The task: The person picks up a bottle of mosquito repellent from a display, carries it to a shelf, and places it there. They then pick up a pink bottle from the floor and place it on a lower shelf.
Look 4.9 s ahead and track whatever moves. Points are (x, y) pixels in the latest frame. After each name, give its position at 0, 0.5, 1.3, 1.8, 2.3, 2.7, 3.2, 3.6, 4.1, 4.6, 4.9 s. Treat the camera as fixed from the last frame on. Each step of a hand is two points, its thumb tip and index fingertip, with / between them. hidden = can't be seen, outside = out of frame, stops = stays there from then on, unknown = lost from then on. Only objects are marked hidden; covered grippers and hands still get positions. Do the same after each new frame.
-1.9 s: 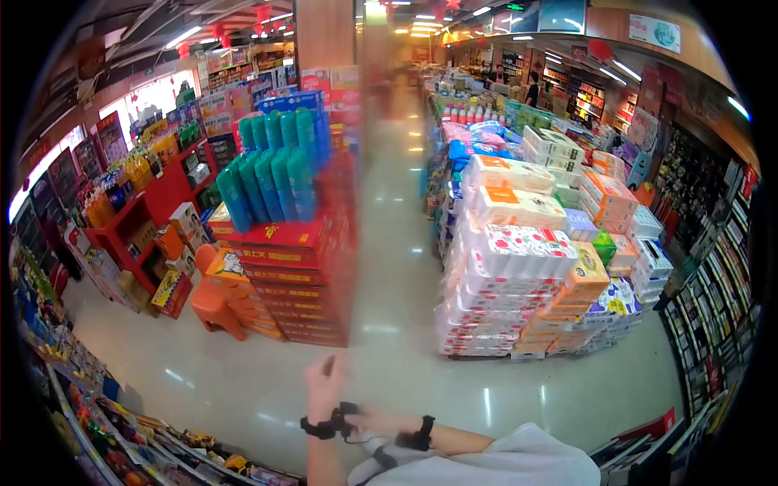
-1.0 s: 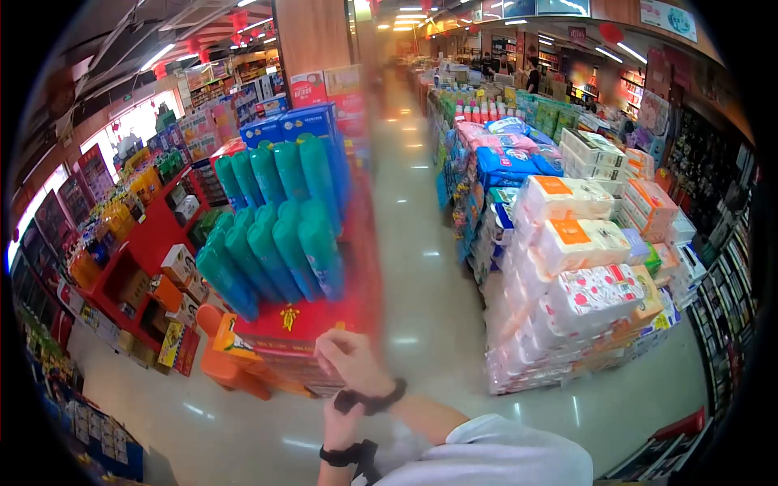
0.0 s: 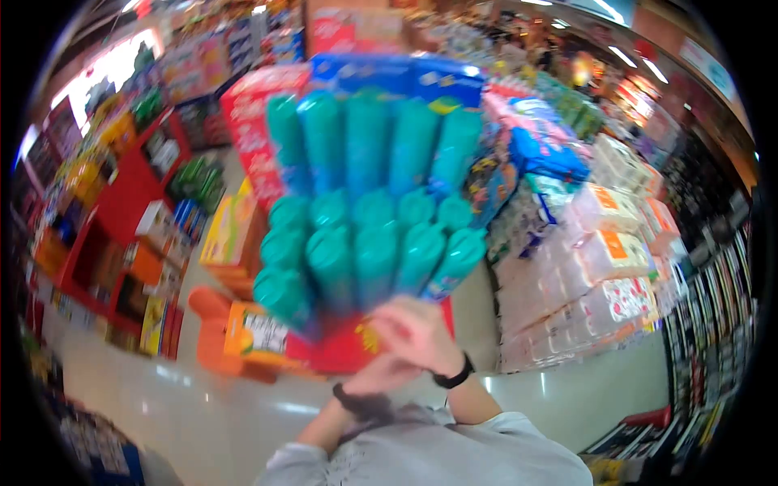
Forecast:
teal and blue spray can: (288, 304) (288, 304) (290, 348) (368, 396) (508, 445) (562, 475) (597, 485) outside hidden hidden hidden
left hand: (417, 371)/(428, 359) (289, 360)/(294, 364) (281, 344)/(289, 340) (364, 390)/(373, 383) (499, 438)/(494, 442) (566, 464)/(555, 467) (610, 481)/(602, 484) outside unknown
right hand: (377, 322)/(379, 313) (292, 326)/(289, 293) (278, 376)/(265, 350) (406, 471)/(418, 461) outside outside unknown

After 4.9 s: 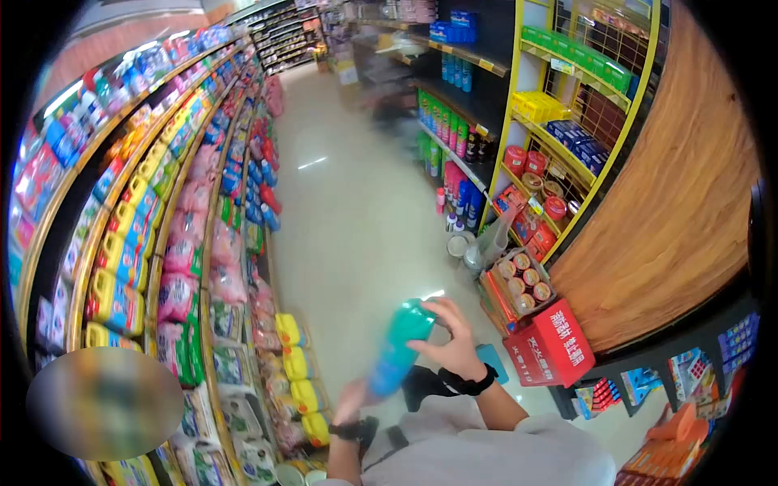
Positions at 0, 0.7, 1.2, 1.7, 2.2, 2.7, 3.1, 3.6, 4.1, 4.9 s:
teal and blue spray can: (400, 347) (387, 170) (391, 121) (420, 99) (444, 78) (455, 85) hidden hidden hidden hidden
left hand: (368, 377)/(375, 385) (360, 207)/(366, 220) (372, 148)/(373, 158) (400, 117)/(396, 126) (426, 89)/(424, 97) (448, 90)/(449, 94) (467, 92)/(469, 96) (467, 88)/(468, 92) (461, 81)/(462, 86) (369, 125)/(370, 135)
right hand: (411, 342)/(421, 305) (393, 145)/(401, 126) (392, 100)/(400, 87) (426, 81)/(438, 78) (449, 66)/(460, 64) (466, 76)/(471, 77) (470, 74)/(475, 74) (471, 76)/(477, 75) (461, 71)/(468, 69) (378, 120)/(381, 124)

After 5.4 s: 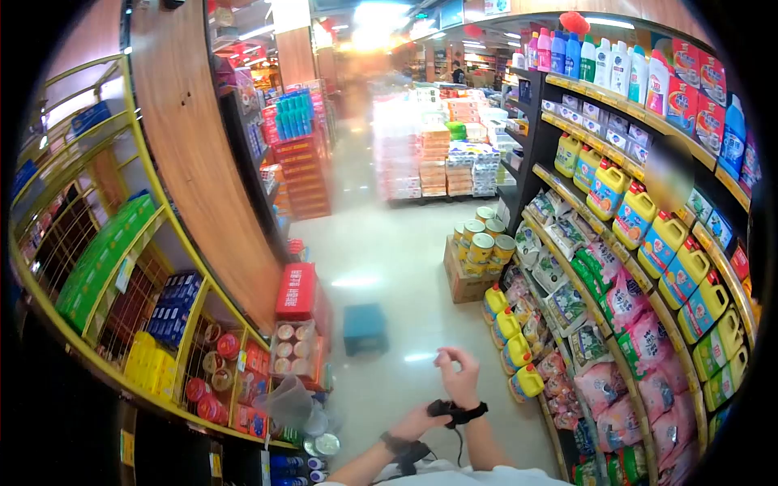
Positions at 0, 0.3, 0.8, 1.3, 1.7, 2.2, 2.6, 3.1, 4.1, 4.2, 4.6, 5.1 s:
right hand: (443, 354)/(440, 353) (432, 290)/(429, 289) (422, 234)/(421, 233) (423, 190)/(422, 192) (413, 163)/(412, 164) (400, 151)/(399, 151) (386, 139)/(386, 140) (357, 138)/(357, 139) (324, 121)/(324, 121) (322, 120)/(322, 120) (308, 107)/(309, 105) (299, 111)/(300, 106)

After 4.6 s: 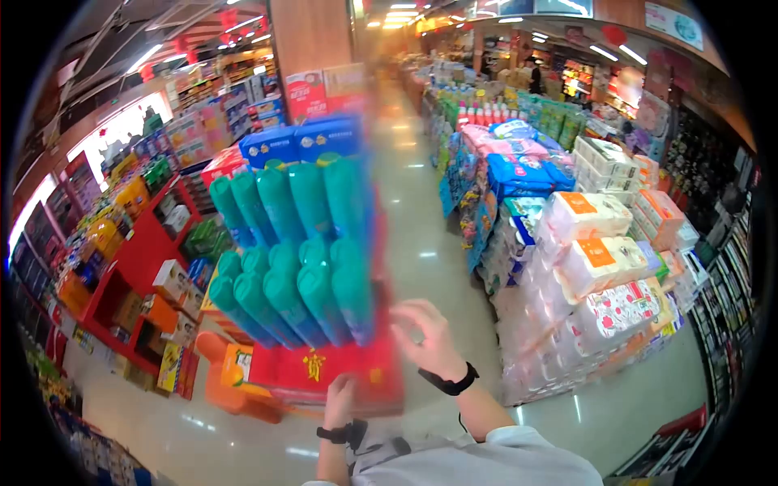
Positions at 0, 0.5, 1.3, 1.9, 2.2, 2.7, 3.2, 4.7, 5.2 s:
teal and blue spray can: (354, 301) (354, 301) (367, 322) (408, 416) (460, 441) (520, 480) (550, 474) hidden hidden
left hand: (351, 381)/(357, 378) (347, 367)/(354, 365) (347, 369)/(356, 368) (397, 429)/(405, 412) (432, 458)/(441, 449) outside/(493, 485) (531, 480)/(528, 473) outside unknown
right hand: (395, 330)/(397, 311) (325, 309)/(327, 284) (327, 332)/(330, 309) (377, 444)/(388, 436) outside outside outside unknown

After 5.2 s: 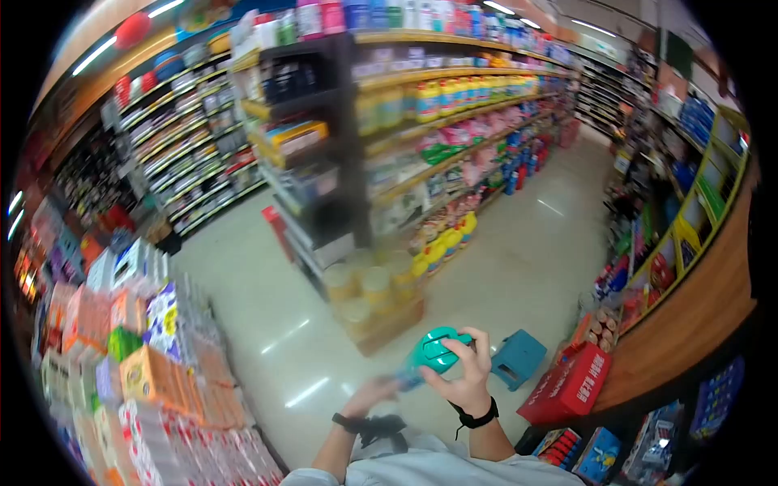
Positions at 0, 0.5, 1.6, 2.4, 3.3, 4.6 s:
teal and blue spray can: (432, 356) (471, 241) (574, 186) (605, 170) (654, 191) hidden
left hand: (399, 383)/(400, 383) (441, 277)/(441, 283) (548, 198)/(546, 203) (587, 175)/(584, 181) (639, 191)/(637, 195) (669, 227)/(673, 228)
right hand: (425, 367)/(445, 342) (466, 224)/(486, 201) (579, 167)/(590, 162) (609, 159)/(618, 157) (660, 186)/(666, 186) (679, 209)/(681, 212)

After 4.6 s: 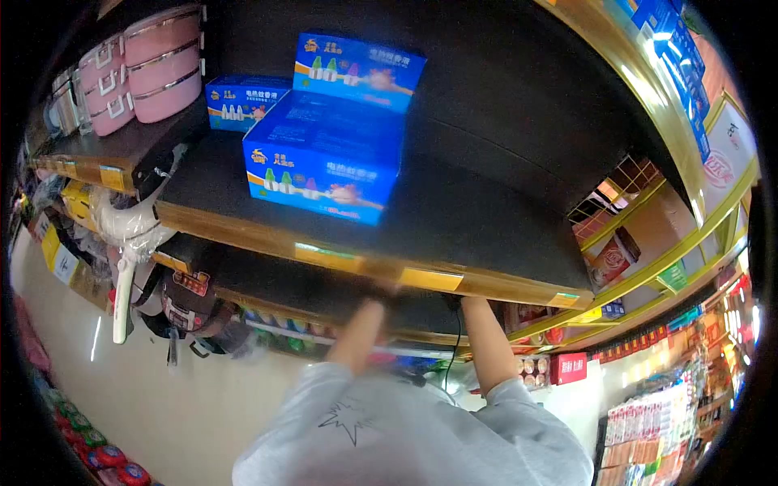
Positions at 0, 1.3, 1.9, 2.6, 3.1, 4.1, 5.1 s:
left hand: (404, 272)/(405, 257) (517, 396)/(513, 401) (558, 459)/(554, 462) (597, 466)/(593, 468) (614, 447)/(611, 449) (657, 404)/(656, 405) (674, 374)/(674, 375)
right hand: (442, 251)/(447, 242) (525, 423)/(526, 417) outside outside (617, 481)/(617, 482) (657, 425)/(657, 424) (672, 383)/(668, 387)

